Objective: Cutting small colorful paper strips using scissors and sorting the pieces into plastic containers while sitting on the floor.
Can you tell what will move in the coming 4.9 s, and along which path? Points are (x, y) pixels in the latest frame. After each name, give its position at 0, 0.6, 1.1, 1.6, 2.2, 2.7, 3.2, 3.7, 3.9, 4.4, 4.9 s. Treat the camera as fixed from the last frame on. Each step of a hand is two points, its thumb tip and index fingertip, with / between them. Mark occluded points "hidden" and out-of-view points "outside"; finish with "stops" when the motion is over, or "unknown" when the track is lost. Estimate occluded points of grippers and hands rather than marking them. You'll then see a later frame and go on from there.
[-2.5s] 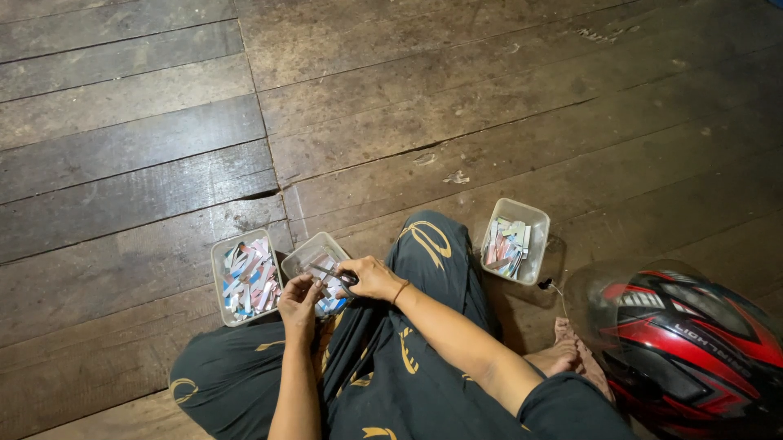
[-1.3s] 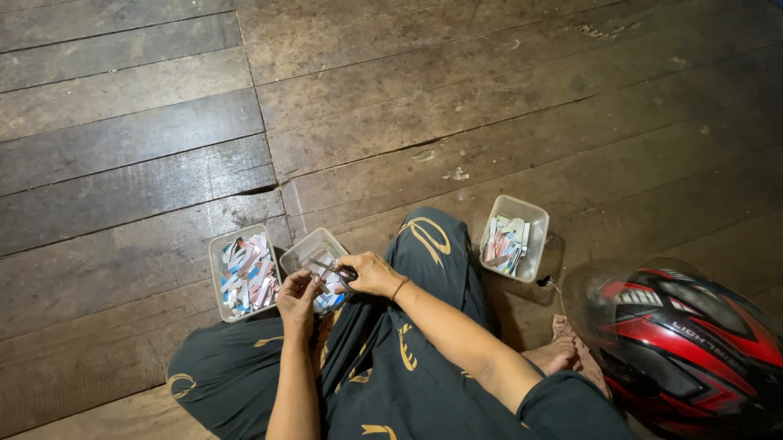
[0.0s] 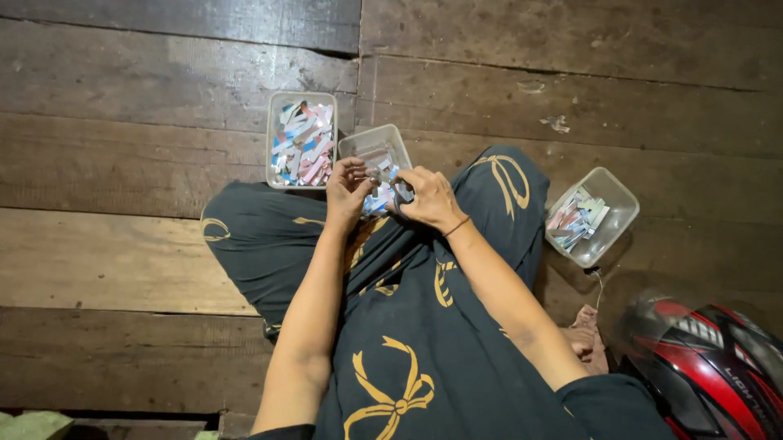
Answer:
small paper strip: (373, 176) (374, 178) (375, 177) (376, 177) (377, 177) (377, 177) (375, 175) (377, 178) (377, 177) (375, 179) (345, 170)
left hand: (375, 178)/(360, 161) (377, 181)/(364, 166) (378, 180)/(364, 165) (376, 178)/(362, 166) (379, 179)/(364, 168) (378, 179)/(362, 167) (377, 178)/(364, 166) (380, 185)/(367, 168) (381, 185)/(366, 168) (381, 186)/(364, 169) (359, 173)/(337, 160)

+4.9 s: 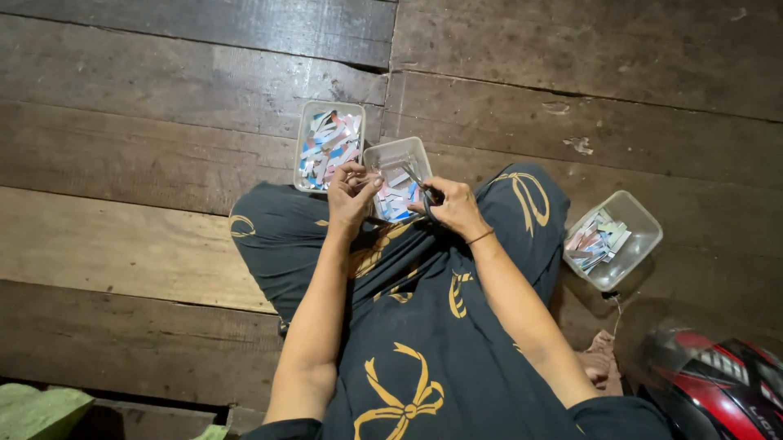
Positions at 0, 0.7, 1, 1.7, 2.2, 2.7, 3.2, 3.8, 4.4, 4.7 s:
black-handled scissors: (422, 188) (438, 183) (436, 186) (418, 197) (415, 197) (415, 198) (422, 190) (419, 198) stops
left hand: (384, 180)/(364, 167) (402, 187)/(408, 185) (404, 194)/(406, 193) (401, 192)/(399, 185) (403, 197)/(404, 191) (406, 196)/(403, 194) (404, 192)/(403, 182) (399, 193)/(389, 175) stops
right hand: (409, 206)/(420, 188) (418, 189)/(432, 174) (418, 193)/(429, 176) (407, 214)/(416, 192) (407, 210)/(415, 193) (410, 215)/(413, 194) (410, 207)/(420, 190) (409, 217)/(418, 195) stops

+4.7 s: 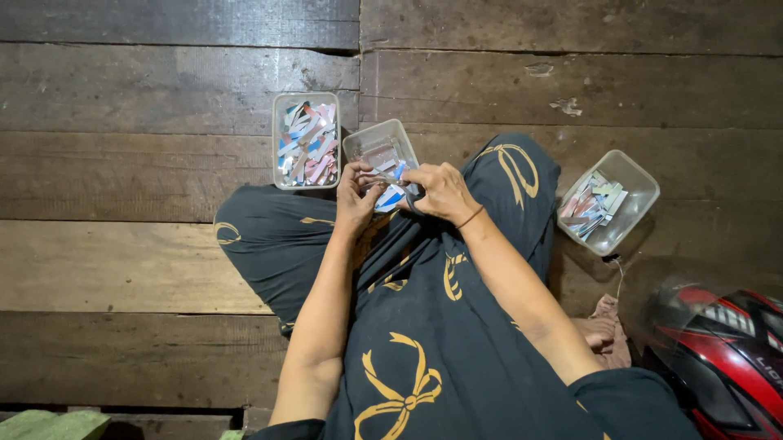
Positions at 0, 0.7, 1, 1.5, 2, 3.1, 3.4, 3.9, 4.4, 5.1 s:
black-handled scissors: (404, 185) (402, 186) (404, 184) (405, 183) (407, 182) (417, 158) (413, 167) (401, 174) (397, 181) (396, 182)
small paper strip: (378, 177) (370, 176) (372, 170) (373, 172) (372, 170) (398, 190) (394, 187) (376, 169) (375, 173) (375, 177)
left hand: (383, 184)/(370, 169) (374, 179)/(362, 170) (372, 173)/(363, 162) (377, 173)/(365, 165) (373, 172)/(364, 165) (404, 191)/(398, 184) (399, 190)/(400, 185) (374, 172)/(368, 165) (381, 180)/(365, 165) (380, 180)/(364, 170)
right hand: (400, 200)/(403, 184) (402, 197)/(394, 185) (390, 201)/(399, 190) (392, 198)/(399, 190) (390, 195)/(398, 187) (408, 168)/(416, 151) (401, 176)/(409, 157) (392, 191)/(399, 171) (400, 198)/(396, 177) (399, 201)/(395, 182)

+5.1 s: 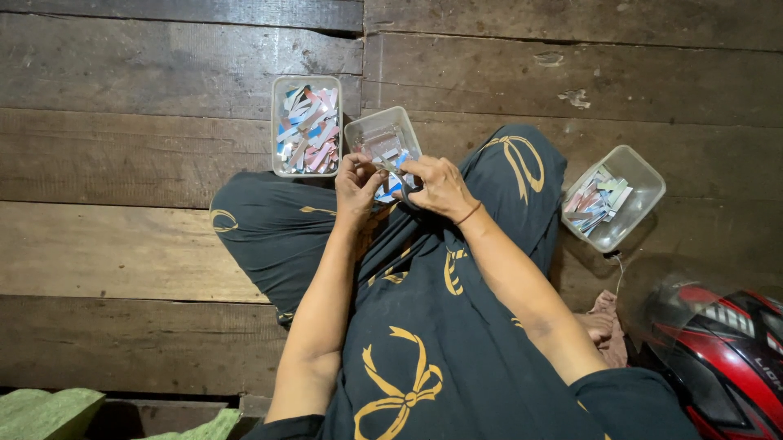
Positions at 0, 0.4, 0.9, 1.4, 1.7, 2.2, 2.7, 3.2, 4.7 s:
black-handled scissors: (401, 174) (406, 167) (404, 175) (405, 175) (404, 174) (414, 165) stops
left hand: (385, 171)/(368, 159) (383, 167)/(366, 155) (388, 173)/(372, 157) (388, 175)/(371, 159) (389, 174)/(371, 160) (329, 138)/(322, 123) (398, 191)/(401, 177) (397, 190)/(394, 184) (392, 183)/(397, 167)
right hand: (403, 193)/(400, 173) (399, 185)/(401, 165) (404, 194)/(406, 172) (406, 190)/(406, 173) (407, 186)/(405, 172) (404, 181)/(411, 159) (408, 177)/(413, 155) (414, 175)/(408, 159) (414, 178)/(410, 156)

